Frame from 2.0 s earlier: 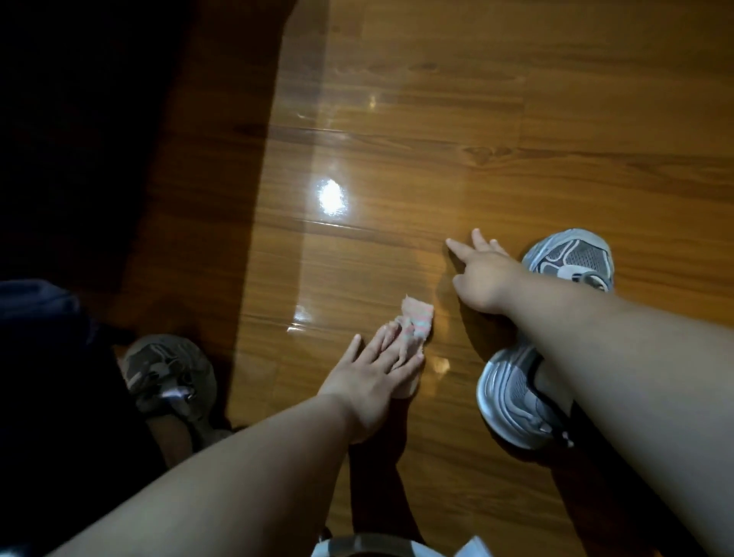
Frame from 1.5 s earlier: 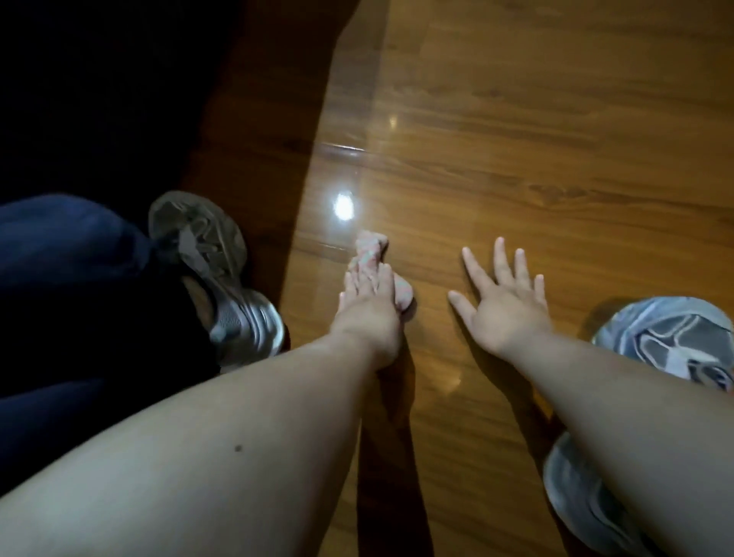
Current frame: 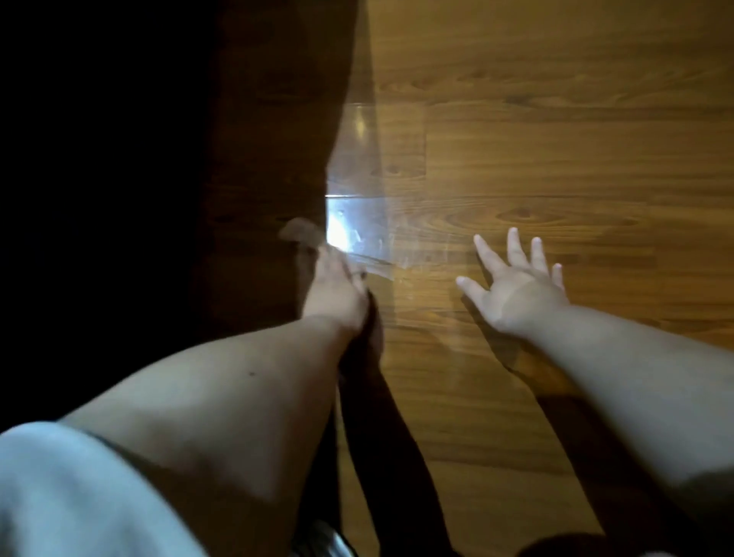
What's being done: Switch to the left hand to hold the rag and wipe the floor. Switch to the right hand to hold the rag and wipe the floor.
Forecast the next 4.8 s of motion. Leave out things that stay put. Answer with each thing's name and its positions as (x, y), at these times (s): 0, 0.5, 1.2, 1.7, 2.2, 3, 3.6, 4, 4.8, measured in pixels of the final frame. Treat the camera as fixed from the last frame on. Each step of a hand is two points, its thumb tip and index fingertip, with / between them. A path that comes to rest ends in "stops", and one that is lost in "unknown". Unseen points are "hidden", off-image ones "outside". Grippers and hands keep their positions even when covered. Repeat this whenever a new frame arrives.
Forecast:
pink striped rag: (327, 258) (231, 270) (253, 203) (293, 187) (430, 179) (450, 315) (418, 282) (502, 227) (374, 222)
left hand: (353, 268)/(329, 250) (245, 258)/(210, 238) (270, 200)/(259, 183) (304, 195)/(310, 169) (452, 179)/(427, 165) (369, 280)/(353, 234) (361, 237)/(333, 195) (360, 238)/(327, 185) (356, 239)/(325, 187)
right hand: (454, 275)/(475, 235) (458, 248)/(467, 211) (436, 221)/(440, 187) (440, 220)/(445, 185) (496, 217)/(503, 183) (403, 351)/(381, 312) (388, 318)/(371, 252) (453, 229)/(503, 177) (405, 249)/(374, 210)

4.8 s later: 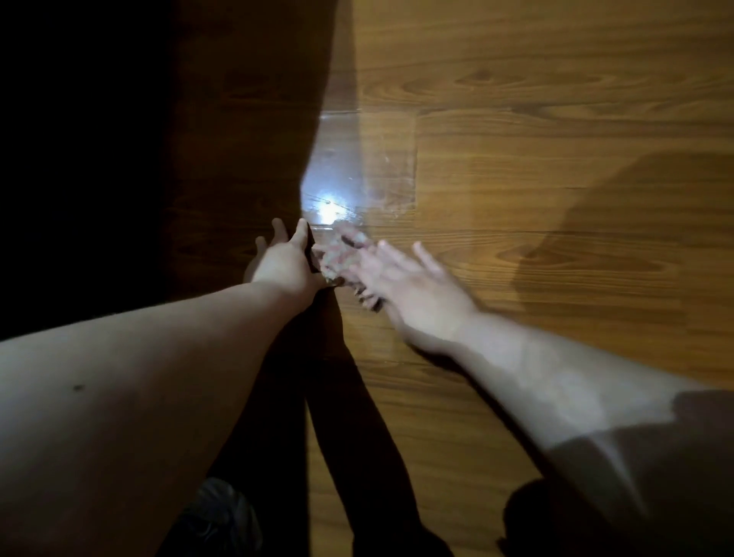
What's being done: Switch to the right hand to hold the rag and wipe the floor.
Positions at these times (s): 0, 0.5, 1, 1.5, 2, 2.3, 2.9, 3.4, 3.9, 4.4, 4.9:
pink striped rag: (353, 262) (351, 253) (526, 240) (673, 308) (527, 331) (518, 348) (537, 314) (304, 306) (347, 237) (325, 153) (214, 194)
left hand: (336, 274)/(300, 212) (339, 275)/(301, 213) (335, 303)/(312, 259) (351, 383)/(346, 310) (351, 407)/(351, 326) (354, 407)/(352, 325) (389, 383)/(379, 307) (310, 318)/(304, 281) (376, 269)/(353, 227) (331, 173)/(321, 143) (246, 197)/(219, 178)
right hand: (389, 292)/(352, 248) (380, 295)/(348, 243) (475, 293)/(518, 242) (601, 342)/(652, 301) (523, 383)/(540, 318) (485, 394)/(506, 338) (494, 364)/(517, 305) (504, 351)/(506, 296) (439, 257)/(449, 212) (428, 223)/(450, 179) (420, 234)/(450, 180)

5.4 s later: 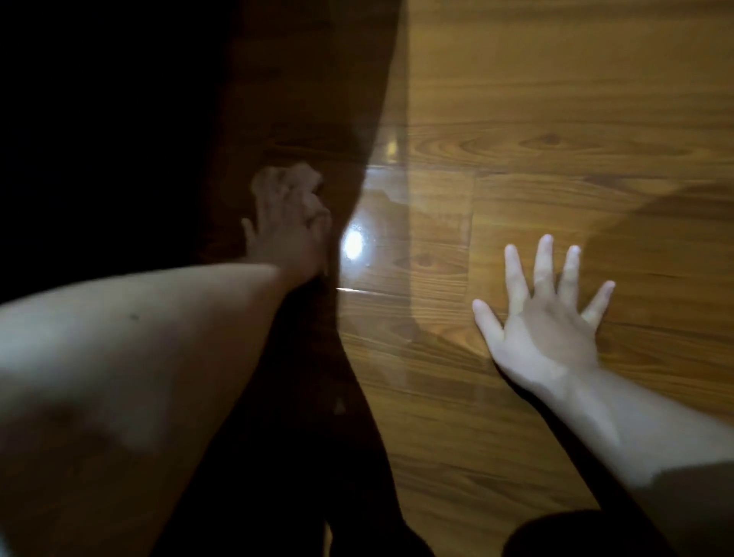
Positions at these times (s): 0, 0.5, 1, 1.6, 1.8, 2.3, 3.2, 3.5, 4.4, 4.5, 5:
pink striped rag: (292, 200) (416, 201) (398, 303) (378, 414) (459, 499) (392, 413) (360, 299) (292, 245) (262, 144) (336, 145) (388, 150)
left hand: (319, 216)/(301, 182) (424, 228)/(415, 182) (406, 344)/(397, 290) (402, 466)/(373, 397) outside/(466, 488) (409, 471)/(390, 386) (383, 316)/(345, 276) (307, 247)/(271, 227) (278, 146)/(273, 132) (352, 158)/(352, 134) (401, 172)/(391, 129)
right hand: (476, 299)/(510, 247) (465, 279)/(501, 231) (480, 382)/(490, 312) (546, 518)/(542, 431) outside/(526, 466) (522, 535)/(527, 444) (449, 278)/(458, 197) (442, 216)/(454, 158) (425, 210)/(436, 152) (426, 212)/(436, 155) (533, 199)/(549, 141)

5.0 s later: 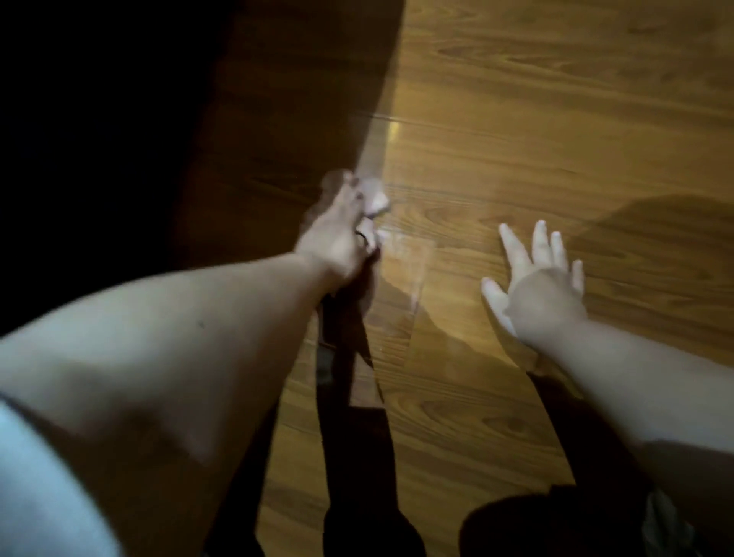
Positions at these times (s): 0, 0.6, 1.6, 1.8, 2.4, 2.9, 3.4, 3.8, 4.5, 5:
pink striped rag: (357, 207) (432, 378) (635, 334) (549, 328) (487, 251) (619, 252) (627, 303) (488, 441) (453, 513) (554, 445)
left hand: (366, 231)/(362, 186) (365, 322)/(358, 273) (335, 350)/(329, 267) (352, 318)/(332, 249) (355, 301)/(321, 218) (355, 302)/(324, 220) (381, 375)/(364, 308) (419, 404)/(417, 347) (367, 460)/(357, 384) (388, 482)/(356, 396)
right hand: (482, 276)/(504, 224) (426, 347)/(446, 291) (580, 347)/(638, 308) (519, 332)/(567, 281) (453, 270)/(445, 243) (587, 237)/(618, 221) (593, 302)/(599, 263) (473, 486)/(444, 442) outside/(376, 518) (519, 472)/(511, 411)

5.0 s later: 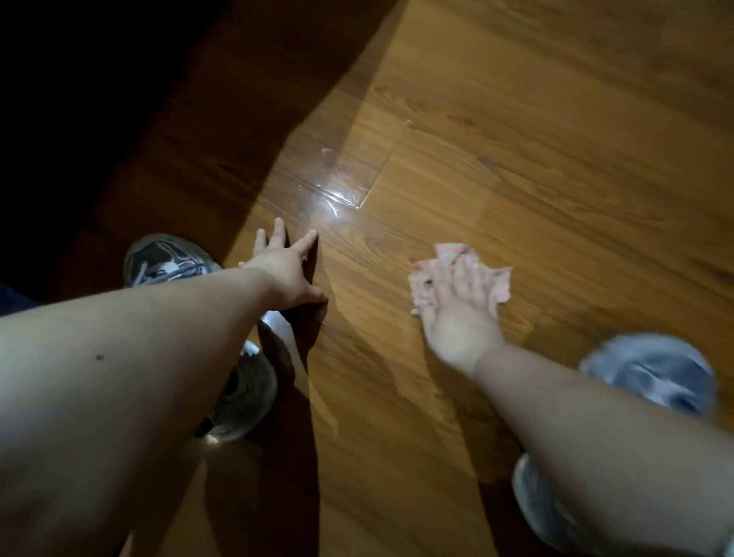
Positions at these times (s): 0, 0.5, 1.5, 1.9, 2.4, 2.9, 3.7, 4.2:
pink striped rag: (459, 281) (559, 299) (546, 277) (717, 290) (634, 190) (615, 189) outside (570, 343)
left hand: (323, 292)/(314, 226) (401, 278)/(386, 225) (487, 234)/(481, 188) (510, 192)/(500, 134) (511, 195)/(512, 129) (507, 183)/(504, 119) (524, 294)/(537, 241) (513, 319)/(534, 263)
right hand: (427, 297)/(434, 256) (539, 293)/(553, 261) (531, 302)/(521, 256) (700, 267)/outside (614, 177)/(621, 147) (597, 187)/(598, 156) (710, 325)/outside (557, 378)/(554, 322)

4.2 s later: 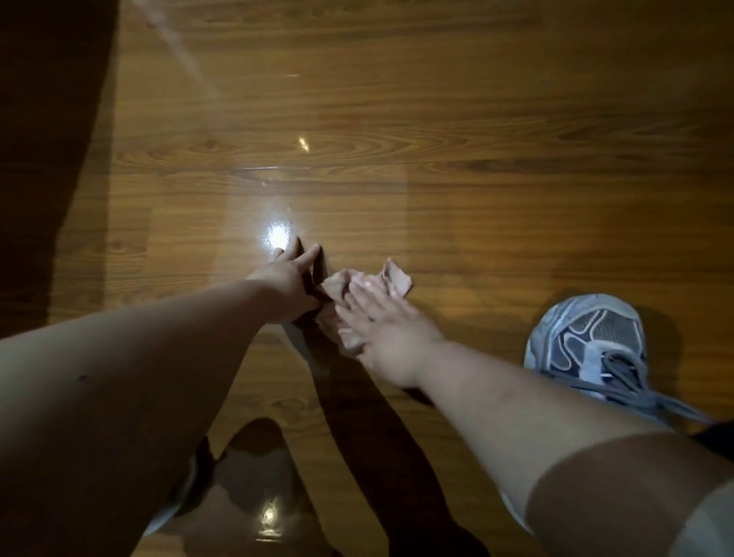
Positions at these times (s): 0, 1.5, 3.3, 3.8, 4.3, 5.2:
pink striped rag: (362, 301) (498, 285) (613, 183) (527, 203) (535, 231) outside
left hand: (315, 303)/(317, 242) (291, 360)/(279, 281) (428, 250)/(400, 182) (462, 252)/(451, 179) (485, 243)/(475, 168) (483, 197)/(476, 119)
right hand: (363, 338)/(341, 290) (465, 313)/(482, 264) (547, 214)/(544, 170) (521, 245)/(506, 208) (534, 265)/(521, 223) (707, 211)/(720, 189)

